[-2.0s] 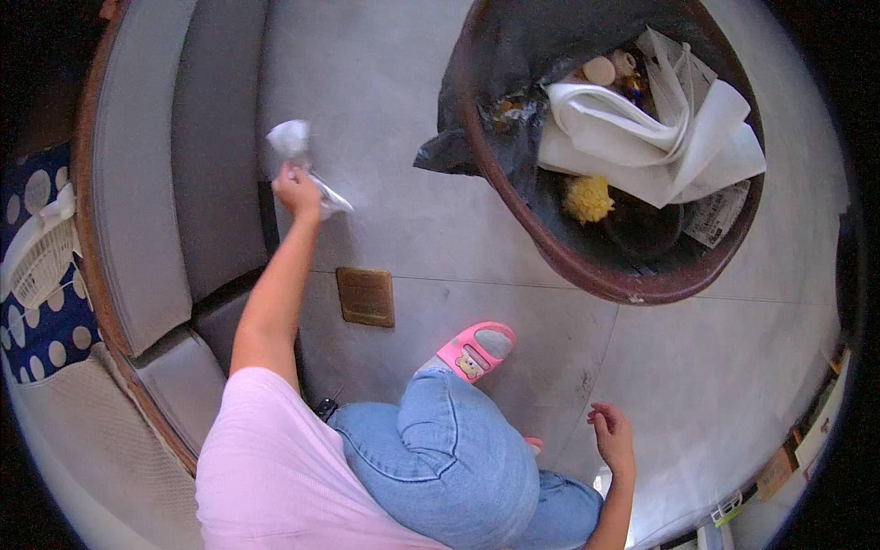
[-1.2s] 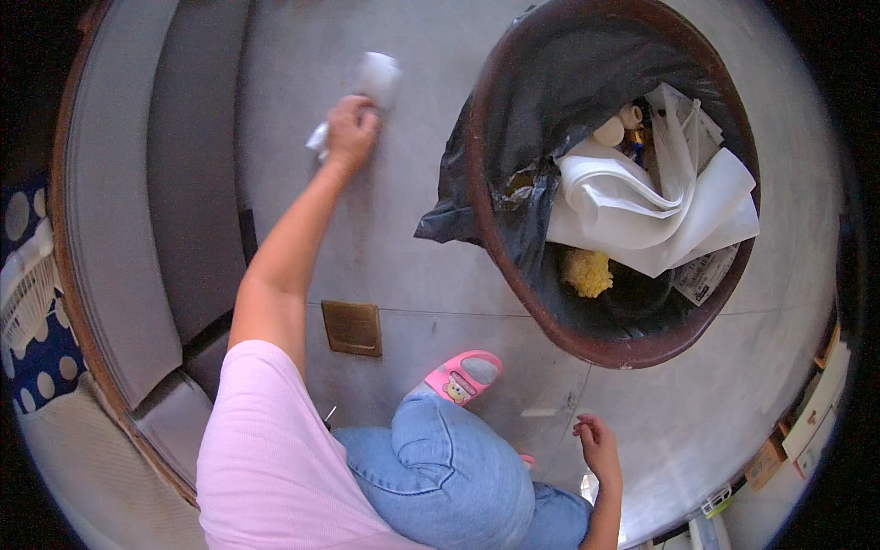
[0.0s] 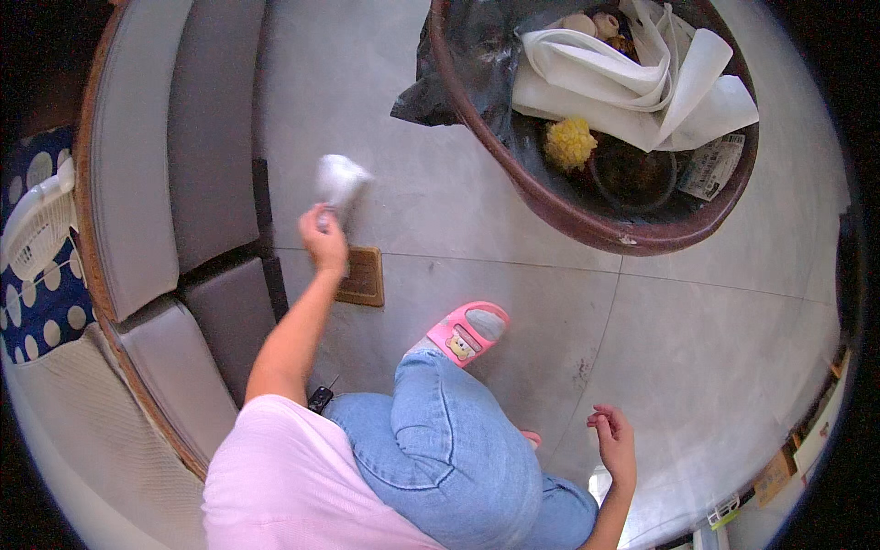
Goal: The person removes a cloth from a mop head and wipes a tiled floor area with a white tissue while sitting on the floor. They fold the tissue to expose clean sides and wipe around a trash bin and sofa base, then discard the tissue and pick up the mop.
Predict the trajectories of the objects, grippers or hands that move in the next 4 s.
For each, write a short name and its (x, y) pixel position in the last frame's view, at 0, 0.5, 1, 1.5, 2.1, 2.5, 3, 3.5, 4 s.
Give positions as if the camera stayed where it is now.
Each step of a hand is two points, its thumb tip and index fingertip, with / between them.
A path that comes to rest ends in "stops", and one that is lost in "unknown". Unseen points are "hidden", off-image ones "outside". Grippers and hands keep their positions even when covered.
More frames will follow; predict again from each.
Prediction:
white tissue: (338, 192) (386, 203) (454, 224) (320, 315) (488, 233) (593, 272) (454, 203) (578, 328) (556, 303)
left hand: (327, 214)/(324, 206) (387, 223)/(386, 213) (435, 263)/(432, 250) (336, 323)/(326, 318) (494, 264)/(494, 252) (578, 296)/(581, 284) (442, 220)/(439, 202) (545, 342)/(550, 327) (541, 329)/(549, 315)
right hand: (600, 417)/(595, 409) (592, 413)/(587, 406) (587, 403)/(580, 395) (580, 414)/(574, 406) (577, 415)/(571, 405) (576, 422)/(572, 410) (555, 406)/(551, 394) (552, 416)/(549, 406) (534, 426)/(530, 416)

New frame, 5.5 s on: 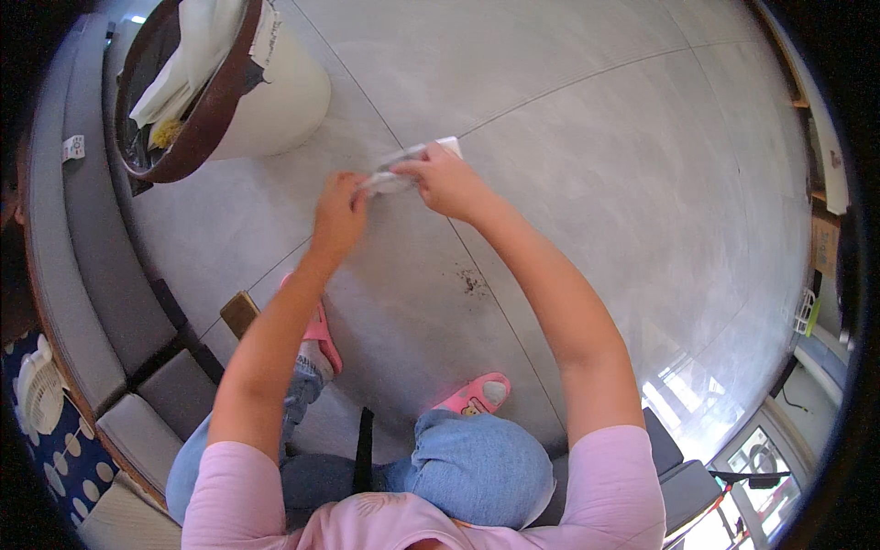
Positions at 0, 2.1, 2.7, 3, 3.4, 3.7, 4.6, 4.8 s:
white tissue: (396, 173) (400, 153) (410, 195) (412, 211) (402, 73) (405, 79) (456, 198) (483, 242)
white trash bin with brown rim: (220, 85) (203, 96) (200, 98) (203, 108) (198, 112) (202, 115) (214, 111) (237, 111)
left hand: (364, 191)/(362, 181) (118, 137)/(133, 113) (146, 148)/(161, 122) (160, 176)/(177, 150) (142, 205)/(157, 175) (145, 217)/(158, 183) (193, 170)/(215, 137) (229, 173)/(248, 142)
right hand: (425, 182)/(397, 168) (410, 153)/(394, 145) (380, 217)/(354, 219) (432, 213)/(406, 210) (401, 56)/(388, 49) (357, 78)/(346, 75) (421, 219)/(398, 213) (450, 264)/(425, 259)

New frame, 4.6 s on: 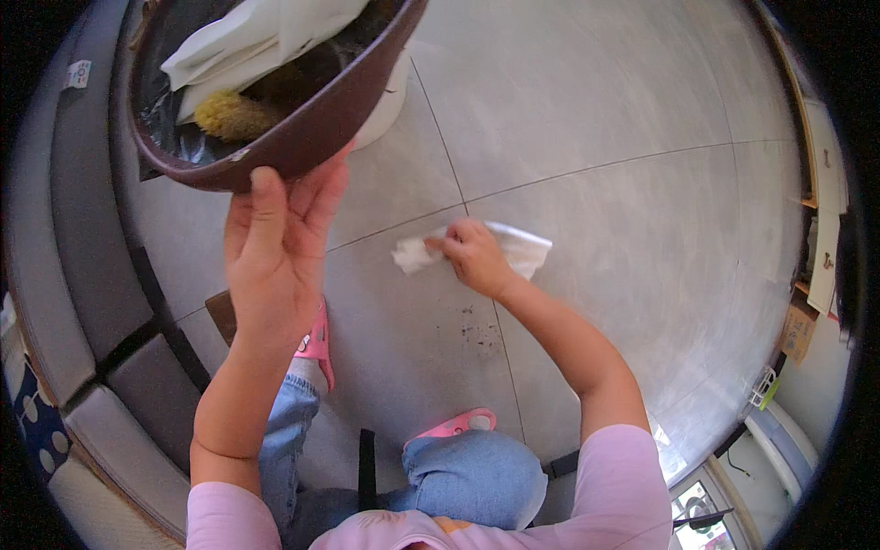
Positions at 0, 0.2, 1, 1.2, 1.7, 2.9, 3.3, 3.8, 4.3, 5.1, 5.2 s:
white tissue: (495, 245) (509, 292) (505, 300) (491, 308) (391, 243) (482, 267) (474, 346) (461, 275) (474, 252) (499, 256) (496, 251)
white trash bin with brown rim: (278, 85) (312, 97) (325, 74) stops
left hand: (253, 174)/(286, 131) (315, 202)/(338, 158) (407, 328)/(406, 319) (457, 339)/(458, 321) (348, 272)/(356, 247) (445, 287)/(453, 275) (445, 341)/(458, 335) (424, 255)/(431, 247) (447, 226)/(453, 222) (459, 221)/(492, 217) (457, 220)/(490, 216)
right hand: (454, 255)/(434, 245) (471, 306)/(449, 296) (471, 331)/(454, 325) (507, 316)/(494, 302) (433, 247)/(416, 238) (511, 273)/(504, 260) (495, 366)/(496, 352) (496, 289)/(483, 279) (513, 277)/(503, 264) (517, 299)/(530, 280) (513, 295)/(525, 277)

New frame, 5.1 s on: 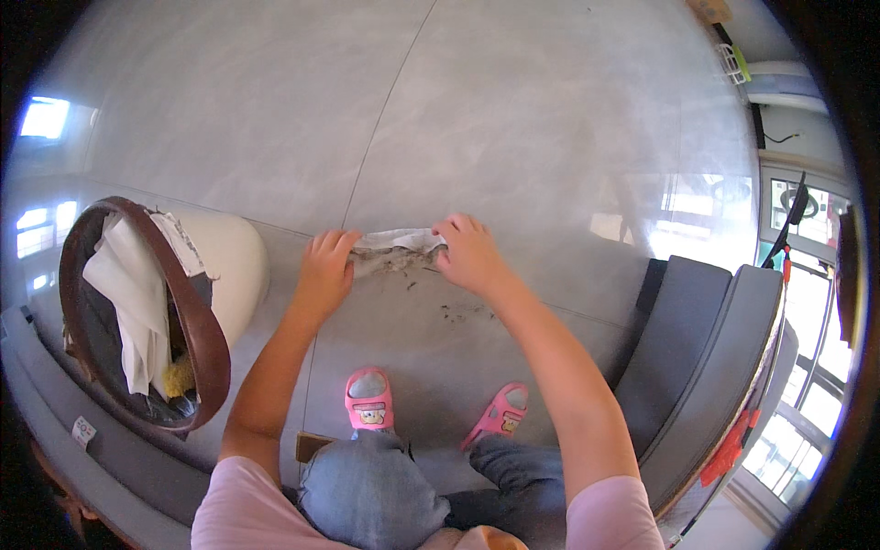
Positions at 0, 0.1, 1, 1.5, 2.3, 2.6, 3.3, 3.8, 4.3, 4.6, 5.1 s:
white tissue: (396, 247) (390, 248) (398, 264) (362, 224) (396, 253) (451, 298) (463, 307) (454, 312) (493, 293) (539, 309) (476, 313)
left hand: (347, 261)/(358, 235) (346, 262)/(357, 235) (367, 280)/(366, 270) (342, 250)/(340, 238) (392, 288)/(388, 279) (429, 325)/(427, 319) (444, 317)/(442, 314) (427, 314)/(433, 307) (474, 281)/(485, 279) (525, 291)/(531, 294) (469, 288)/(473, 290)
right hand: (447, 254)/(438, 232) (439, 256)/(430, 236) (435, 262)/(427, 251) (403, 207)/(386, 202) (419, 232)/(407, 229) (476, 284)/(466, 280) (485, 285)/(475, 282) (485, 316)/(481, 308) (510, 314)/(511, 300) (540, 333)/(546, 325) (483, 339)/(491, 331)

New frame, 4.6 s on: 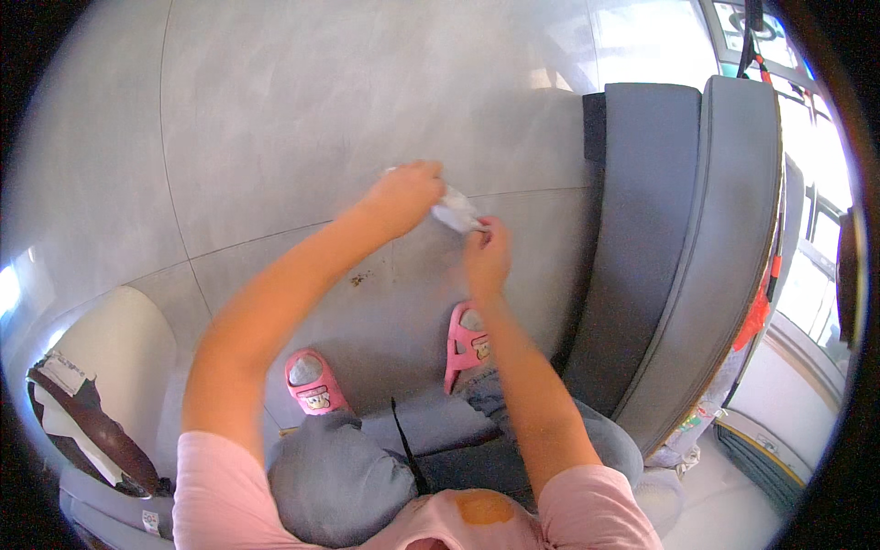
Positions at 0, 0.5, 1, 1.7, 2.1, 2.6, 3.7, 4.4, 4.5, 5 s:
white tissue: (455, 210) (378, 247) (377, 222) (567, 298) (565, 320) (571, 234) (569, 175) (556, 144) (548, 129) (588, 156)
left hand: (421, 199)/(433, 198) (352, 225)/(359, 224) (360, 197)/(361, 196) (282, 114)/(282, 107) (272, 142)/(274, 132) (259, 166)/(262, 157) (264, 151)/(267, 145) (265, 157)/(267, 151) (268, 157)/(270, 151) (262, 152)/(264, 146)
right hand: (472, 237)/(477, 224) (402, 271)/(409, 257) (397, 233)/(397, 216) (568, 298)/(575, 300) (559, 321)/(567, 318) (584, 212)/(592, 213) (569, 181)/(577, 165) (567, 110)/(574, 103) (554, 108)/(565, 100) (591, 121)/(599, 109)

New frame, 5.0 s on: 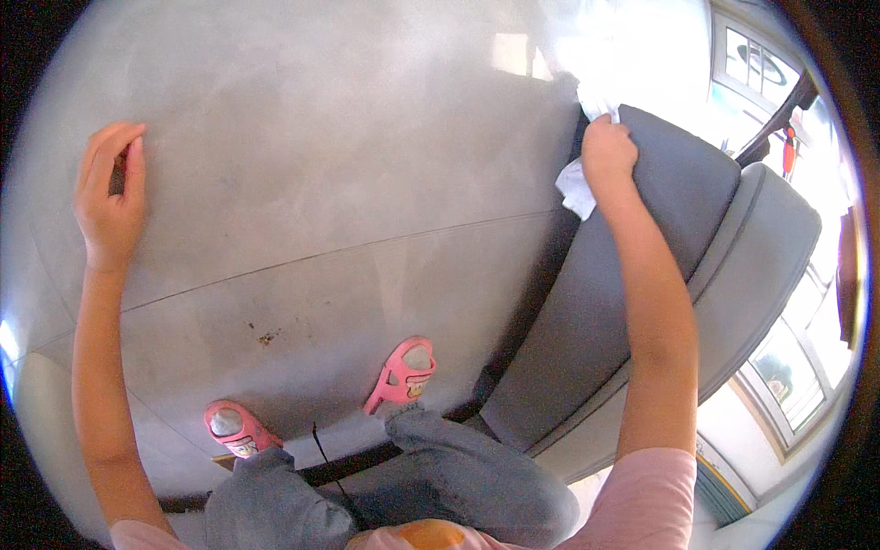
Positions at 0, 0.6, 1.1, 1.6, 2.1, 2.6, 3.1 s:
white tissue: (583, 168) (545, 209) (517, 286) (450, 225) (426, 247) (474, 397) (498, 363)
left hand: (135, 139)/(137, 129) (142, 136)/(144, 120) (134, 132)/(138, 116) (135, 140)/(137, 124) (155, 74)/(160, 57) (178, 25)/(185, 9) (156, 22)/(162, 5)
right hand: (600, 130)/(611, 118) (550, 228)/(559, 203) (527, 284)/(538, 273) (444, 254)/(462, 230) (440, 290)/(447, 258) (484, 395)/(485, 387) (498, 378)/(498, 375)

